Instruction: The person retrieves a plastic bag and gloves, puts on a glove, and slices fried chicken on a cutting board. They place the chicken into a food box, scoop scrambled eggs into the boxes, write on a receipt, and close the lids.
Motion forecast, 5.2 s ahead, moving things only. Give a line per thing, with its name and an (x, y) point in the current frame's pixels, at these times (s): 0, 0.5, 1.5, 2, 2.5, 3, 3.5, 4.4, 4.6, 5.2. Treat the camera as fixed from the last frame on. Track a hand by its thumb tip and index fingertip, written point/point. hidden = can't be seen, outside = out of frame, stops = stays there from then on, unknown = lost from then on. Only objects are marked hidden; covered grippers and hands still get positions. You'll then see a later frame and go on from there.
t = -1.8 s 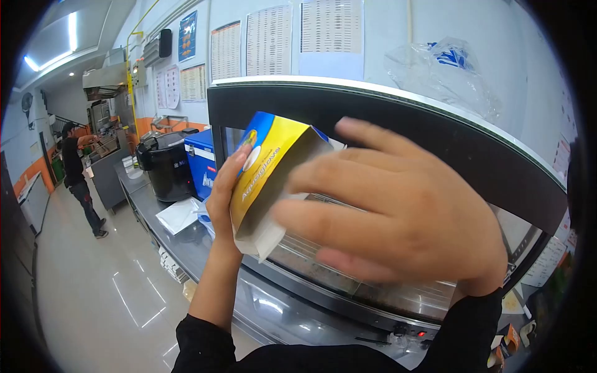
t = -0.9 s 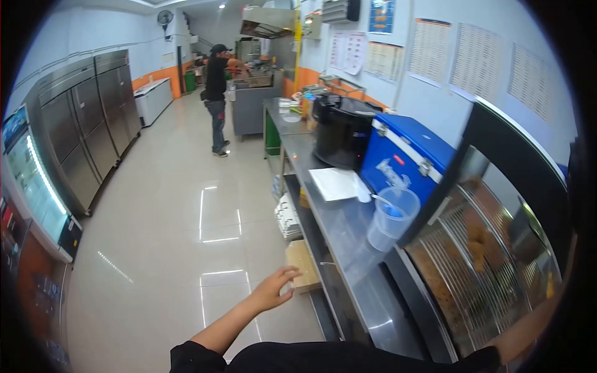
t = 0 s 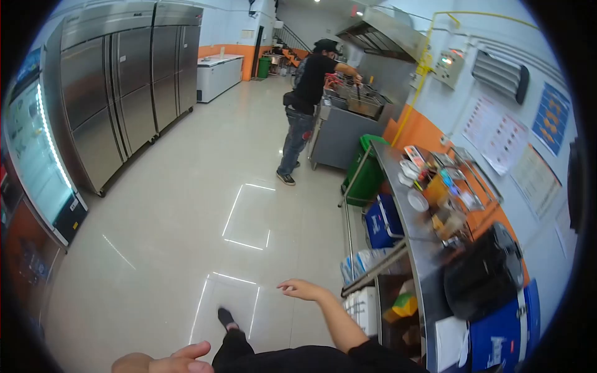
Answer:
right hand: (284, 294)/(277, 287) (289, 258)/(288, 262) (255, 133)/(254, 138) (277, 96)/(276, 98) (300, 85)/(300, 86) (339, 72)/(340, 72) (356, 81)/(357, 80) stops

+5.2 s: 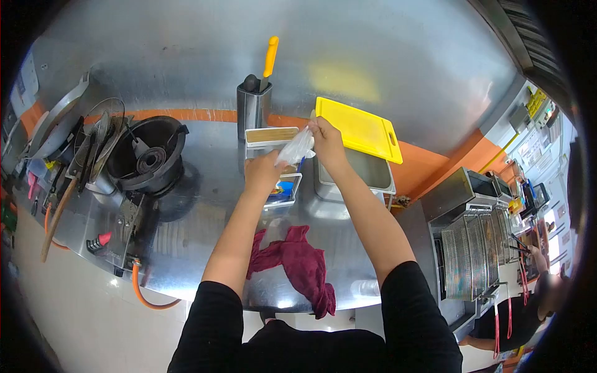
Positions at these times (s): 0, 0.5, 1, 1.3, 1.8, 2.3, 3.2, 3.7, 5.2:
clear plastic glove: (297, 147) (316, 154) (316, 173) (326, 168) (323, 195) (309, 186) (318, 197) (304, 192) outside
crumpled clear plastic gloves: hidden hidden (290, 157) (297, 149) (293, 148) (299, 149) (274, 146) (255, 112) outside
left hand: (285, 164)/(278, 157) (284, 163)/(277, 159) (283, 165)/(278, 158) (282, 164)/(275, 154) (279, 163)/(275, 154) (283, 164)/(279, 154) (261, 133)/(258, 128) (221, 97)/(221, 91) outside
right hand: (310, 127)/(308, 127) (324, 127)/(325, 120) (303, 149)/(299, 142) (318, 133)/(317, 129) (302, 158)/(302, 139) (298, 158)/(303, 151) (296, 164)/(297, 159) (293, 160)/(301, 155) outside

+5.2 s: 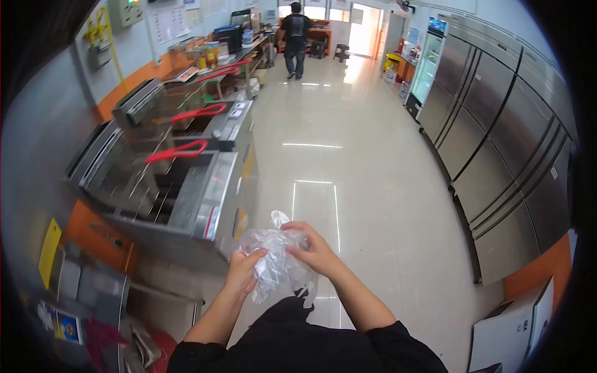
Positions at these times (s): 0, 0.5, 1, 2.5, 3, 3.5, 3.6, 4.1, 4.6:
clear plastic glove: (289, 266) (384, 125) (351, 91) (300, 19) (293, 18) (283, 20) stops
crumpled clear plastic gloves: (264, 266) (356, 126) (342, 77) (275, 52) (276, 33) (260, 12) (254, 7) (248, 7) (267, 8)
left hand: (265, 250)/(264, 236) (357, 128)/(355, 128) (340, 83)/(336, 82) (273, 53)/(274, 56) (273, 32)/(272, 32) (259, 8)/(258, 9) (255, 4)/(254, 3) (250, 6)/(247, 5) (267, 10)/(266, 10)
right hand: (288, 247)/(287, 227) (392, 113)/(394, 109) (344, 80)/(341, 81) (306, 19)/(303, 17) (297, 18)/(295, 16) (282, 20)/(281, 20) stops

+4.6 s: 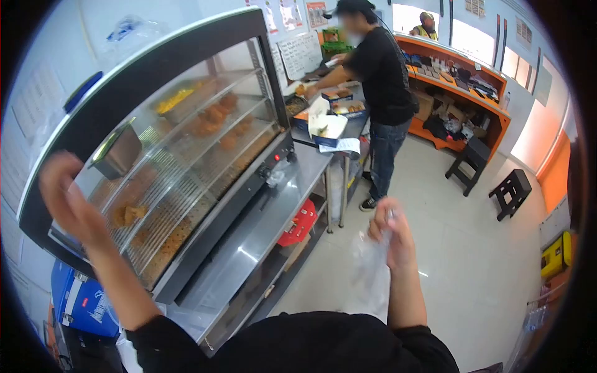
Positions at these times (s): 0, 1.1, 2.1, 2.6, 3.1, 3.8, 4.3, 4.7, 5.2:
clear plastic glove: (371, 270) (351, 142) (363, 105) (351, 96) (346, 83) (328, 108) (327, 122) (326, 121) (325, 106)
left hand: (69, 180)/(74, 162) (351, 127)/(351, 126) (351, 103)/(350, 106) (340, 90)/(339, 93) (330, 67)/(335, 74) (312, 110)/(323, 111) (314, 123)/(319, 125) (310, 119)/(315, 117) (310, 99)/(308, 94)
right hand: (391, 223)/(381, 205) (358, 137)/(354, 133) (362, 98)/(360, 97) (359, 96)/(359, 93) (350, 79)/(352, 80) (350, 117)/(346, 108) (341, 128)/(339, 125) (342, 130)/(339, 126) (344, 125)/(342, 124)

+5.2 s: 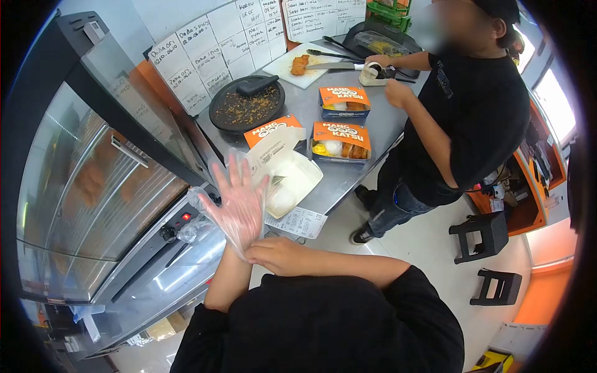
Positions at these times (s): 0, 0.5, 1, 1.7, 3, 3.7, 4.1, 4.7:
clear plastic glove: (235, 205) (294, 165) hidden hidden hidden hidden hidden hidden
tape dispenser: (376, 76) (376, 76) (376, 76) (377, 77) (394, 73) stops
white-handled kitchen knife: (336, 66) (336, 66) (336, 66) (336, 66) (339, 55) (315, 56) (316, 57) (314, 62)
fried chicken cutlet: (299, 65) (299, 65) (299, 65) (299, 65) (304, 57) (311, 51) stops
left hand: (197, 194)/(218, 158) (248, 146)/(277, 109) (255, 117)/(259, 85) (281, 51)/(275, 37) (307, 67)/(293, 62) (290, 49)/(279, 48) (294, 51)/(285, 48) (294, 56)/(288, 54)
right hand: (255, 264)/(250, 260) (317, 218)/(316, 211) (387, 166)/(383, 169) (390, 82)/(388, 70) (360, 60)/(356, 60) (331, 57)/(330, 57) (330, 57)/(328, 57) (329, 62)/(327, 63)

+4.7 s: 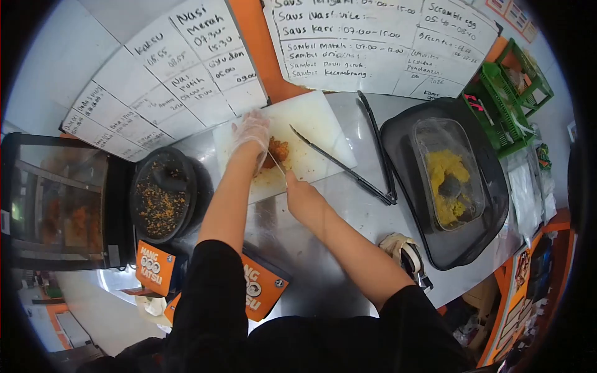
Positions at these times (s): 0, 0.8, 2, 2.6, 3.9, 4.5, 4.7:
white-handled kitchen knife: (278, 165) (264, 168) (259, 162) (258, 174) (254, 175) (320, 180) (326, 183)
fried chicken cutlet: (275, 154) (263, 166) (269, 160) stops
left hand: (266, 126)/(264, 115) (234, 106)/(227, 95) (254, 182)/(239, 169) (253, 139)/(243, 124) (241, 138)/(234, 124) (251, 180)/(286, 145) (253, 172)/(302, 147)
right hand: (290, 189)/(293, 183) (278, 195)/(282, 186) (278, 201)/(287, 194) (271, 201)/(275, 194) (263, 198)/(268, 188) (323, 214)/(326, 210) (330, 221)/(334, 218)

